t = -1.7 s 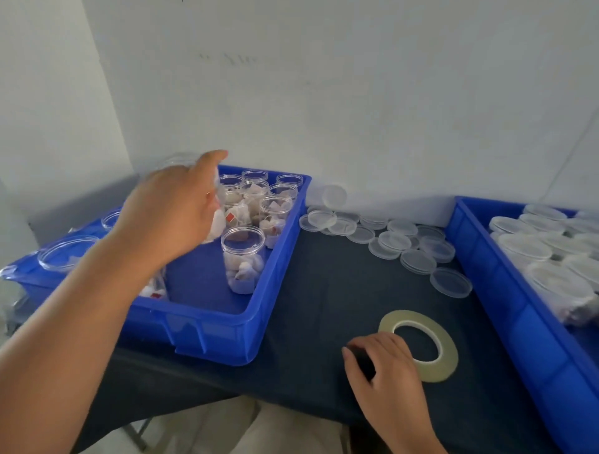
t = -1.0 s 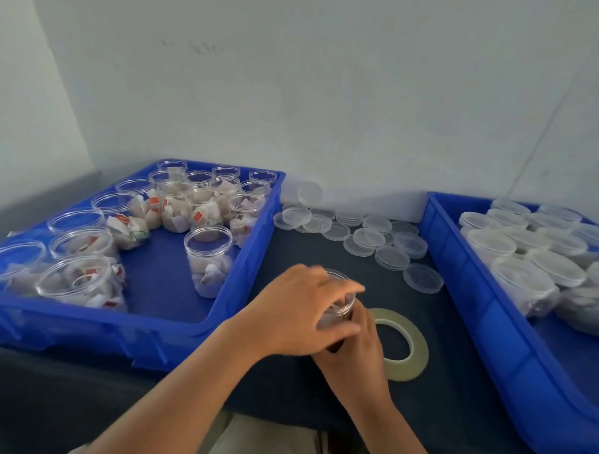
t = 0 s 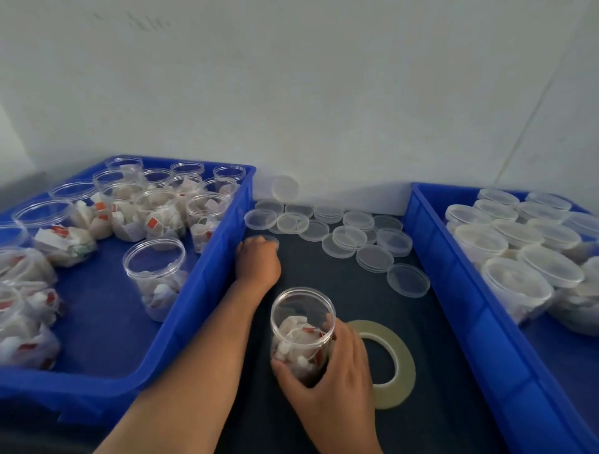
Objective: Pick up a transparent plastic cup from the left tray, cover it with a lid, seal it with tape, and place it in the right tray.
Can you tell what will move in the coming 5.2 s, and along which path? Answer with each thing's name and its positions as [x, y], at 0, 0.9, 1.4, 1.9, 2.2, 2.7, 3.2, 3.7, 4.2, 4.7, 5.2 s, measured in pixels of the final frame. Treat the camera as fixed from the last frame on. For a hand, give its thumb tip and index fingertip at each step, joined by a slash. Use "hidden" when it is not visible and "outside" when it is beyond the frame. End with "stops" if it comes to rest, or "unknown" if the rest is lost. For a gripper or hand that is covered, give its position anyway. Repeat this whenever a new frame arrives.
clear plastic cup with tea bags: [302, 335] [300, 355] [292, 378] [285, 401] [306, 364] [305, 366] [304, 367] [302, 369] [297, 384] [291, 384] [284, 385]
translucent round lid: [265, 242] [299, 327] [309, 320] [302, 334] [298, 342] [314, 348] [306, 340] [300, 343] [300, 340] [293, 350] [293, 350]
yellowish tape roll: [374, 363] [374, 363] [374, 363] [374, 363] [374, 363] [374, 363] [374, 363] [374, 363] [387, 369] [375, 363] [360, 377]
left hand: [267, 249]/[272, 254] [311, 302]/[315, 280] [366, 374]/[325, 308] [349, 377]/[340, 369] [318, 368]/[310, 299] [340, 351]/[335, 342] [343, 354]/[322, 304] [343, 376]/[329, 320] [341, 375]/[331, 316] [359, 381]/[358, 350] [336, 379]/[335, 357]
right hand: [272, 371]/[316, 313] [263, 385]/[309, 320] [271, 379]/[292, 327] [262, 396]/[282, 344] [260, 390]/[296, 330] [273, 388]/[296, 337] [267, 395]/[303, 332] [257, 405]/[299, 319] [353, 389]/[375, 396] [398, 384]/[374, 384] [342, 423]/[356, 338]

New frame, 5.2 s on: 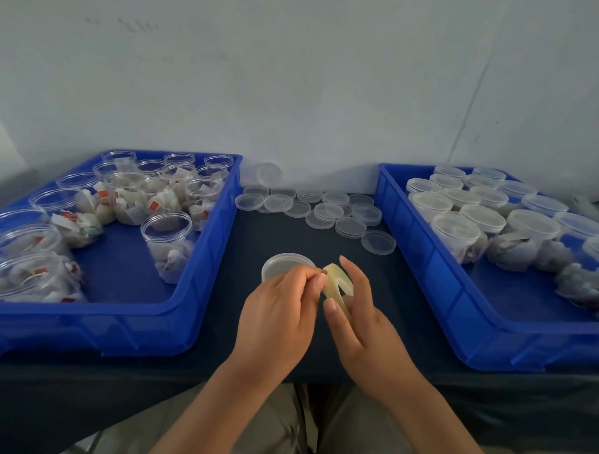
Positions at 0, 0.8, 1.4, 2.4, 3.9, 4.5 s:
clear plastic cup with tea bags: [285, 292] [287, 298] [299, 306] [297, 310] [288, 305] [282, 307]
translucent round lid: [287, 269] [289, 273] [305, 270] [302, 271] [290, 266] [295, 269]
left hand: [321, 278]/[320, 276] [307, 297]/[275, 249] [324, 290]/[301, 247] [303, 273]/[297, 258] [293, 257]/[281, 252] [282, 248]/[303, 271]
right hand: [326, 302]/[334, 260] [341, 297]/[328, 309] [322, 293]/[319, 305] [317, 290]/[314, 297] [309, 303]/[322, 249] [318, 281]/[308, 250]

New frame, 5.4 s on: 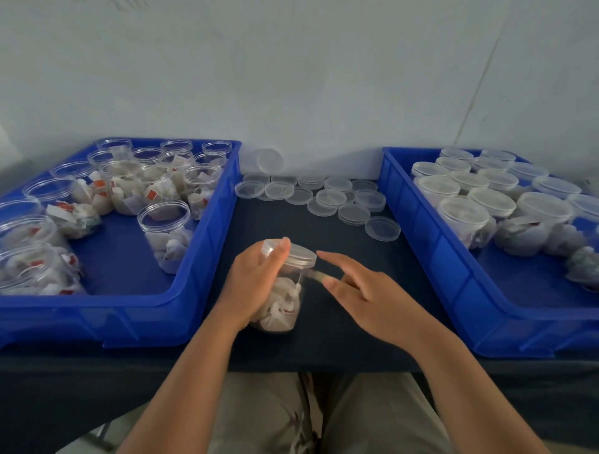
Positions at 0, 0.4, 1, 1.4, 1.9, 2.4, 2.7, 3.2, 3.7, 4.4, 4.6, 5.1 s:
clear plastic cup with tea bags: [283, 290] [287, 297] [287, 293] [282, 291] [293, 288] [283, 286] [290, 295] [293, 294] [290, 290] [265, 261] [265, 265] [282, 282]
translucent round lid: [290, 251] [298, 258] [297, 255] [296, 254] [295, 251] [290, 248] [305, 258] [299, 255] [303, 253] [265, 227] [266, 229] [280, 246]
yellowish tape roll: [330, 283] [333, 280] [337, 276] [343, 271] [340, 276] [337, 281] [348, 275] [340, 280] [345, 291] [354, 313] [382, 280] [363, 286]
left hand: [286, 238]/[292, 252] [283, 237]/[311, 264] [313, 247]/[286, 235] [291, 234]/[298, 240] [308, 247]/[282, 233] [296, 234]/[292, 240] [294, 235]/[312, 262] [332, 260]/[283, 231] [324, 269]/[301, 234] [295, 230]/[256, 208] [284, 231]/[255, 214] [301, 255]/[273, 227]
right hand: [326, 280]/[315, 248] [325, 266]/[310, 244] [313, 275]/[311, 247] [332, 267]/[321, 239] [318, 266]/[308, 246] [325, 280]/[316, 248] [334, 270]/[318, 243] [321, 272]/[313, 244] [327, 276]/[323, 289] [326, 332]/[336, 357] [350, 297]/[354, 319] [329, 302]/[320, 286]

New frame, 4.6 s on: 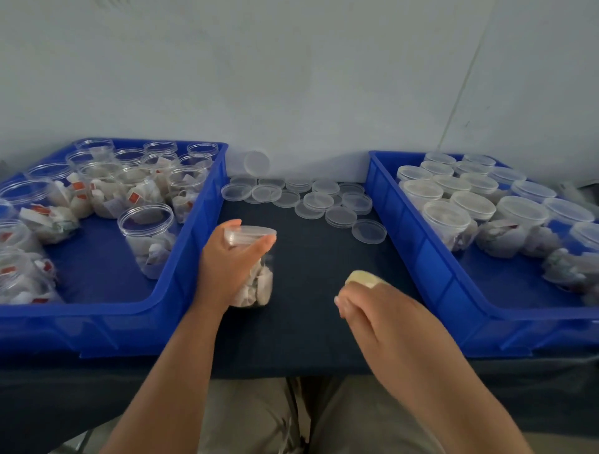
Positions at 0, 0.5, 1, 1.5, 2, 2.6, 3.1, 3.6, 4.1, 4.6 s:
clear plastic cup with tea bags: [251, 270] [267, 287] [267, 289] [273, 296] [280, 293] [447, 215] [482, 248] stops
translucent round lid: [251, 233] [266, 251] [267, 253] [273, 253] [288, 249] [461, 183] [500, 224] [495, 223] [489, 222] [489, 222]
yellowish tape roll: [367, 284] [350, 289] [334, 288] [341, 287] stops
left hand: [270, 235]/[241, 218] [286, 259]/[259, 231] [284, 261]/[261, 233] [256, 236]/[271, 233] [246, 228]/[278, 223] [428, 215]/[410, 197] [516, 320]/[494, 299] [435, 298]/[423, 278] [268, 276]/[273, 285] [168, 239]/[149, 237]
right hand: [335, 301]/[339, 323] [315, 305]/[307, 290] [302, 307]/[305, 254] [297, 259]/[294, 232] [290, 263]/[297, 217] [430, 201]/[438, 159] [459, 233]/[490, 223] [448, 186]/[449, 176] [281, 294]/[291, 313] [275, 302]/[290, 319]

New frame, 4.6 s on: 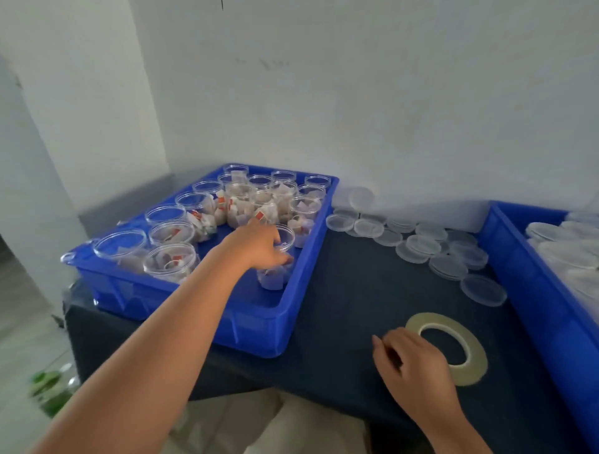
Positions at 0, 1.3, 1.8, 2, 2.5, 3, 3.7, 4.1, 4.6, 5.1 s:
clear plastic cup with tea bags: [275, 259] [406, 318] [404, 317] [405, 321] [406, 325] [417, 335] [391, 349] [394, 344] [398, 337] [397, 339]
translucent round lid: [369, 227] [372, 227] [364, 235] [380, 256] [402, 302] [408, 310] [410, 317] [407, 315] stops
left hand: [288, 258]/[271, 253] [377, 252]/[388, 247] [381, 254]/[377, 245] [380, 240]/[379, 229] [407, 270]/[422, 266] [464, 347]/[431, 305] [452, 331]/[445, 305] [475, 325]/[419, 304] [416, 337]/[401, 265] [450, 318]/[428, 313]
right hand: [376, 341]/[391, 364] [371, 343]/[421, 290] [371, 343]/[413, 292] [371, 341]/[416, 290] [371, 338]/[416, 289] [376, 338]/[397, 314] [372, 347]/[386, 319] [383, 340]/[393, 320] [372, 342]/[402, 308] [385, 341]/[391, 322]

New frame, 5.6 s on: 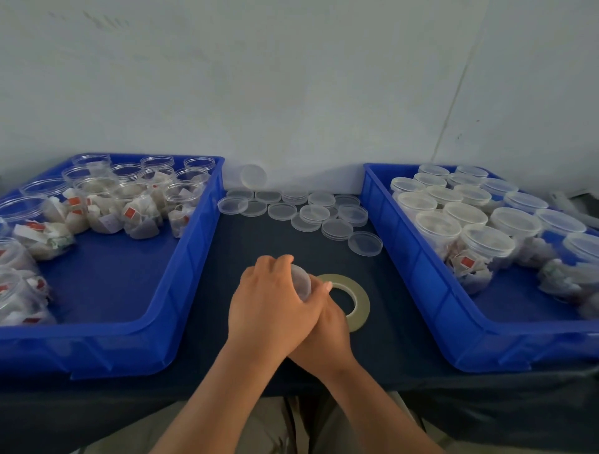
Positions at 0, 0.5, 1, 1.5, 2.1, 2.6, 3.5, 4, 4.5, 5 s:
yellowish tape roll: [338, 302] [338, 302] [338, 302] [338, 302] [343, 307] [363, 294] [340, 300] [335, 289] [335, 298] [335, 297]
clear plastic cup with tea bags: [287, 312] [288, 314] [286, 309] [283, 304] [279, 292] [276, 294] [276, 294] [276, 294] [285, 300] [288, 300]
translucent round lid: [291, 282] [294, 283] [294, 283] [280, 282] [274, 267] [275, 271] [275, 271] [275, 271] [291, 267] [293, 267]
left hand: [328, 283]/[291, 253] [322, 289]/[312, 260] [325, 287]/[294, 253] [313, 304]/[272, 245] [298, 281]/[266, 226] [307, 292]/[278, 235] [326, 283]/[321, 280] [309, 309]/[255, 245] [309, 288]/[272, 231] [310, 281]/[288, 238]
right hand: [268, 313]/[286, 275] [264, 321]/[290, 277] [264, 323]/[287, 278] [262, 343]/[290, 260] [317, 329]/[327, 305] [354, 296]/[343, 279] [345, 292]/[324, 285] [335, 293]/[321, 291] [314, 290]/[308, 285] [311, 291]/[308, 285]

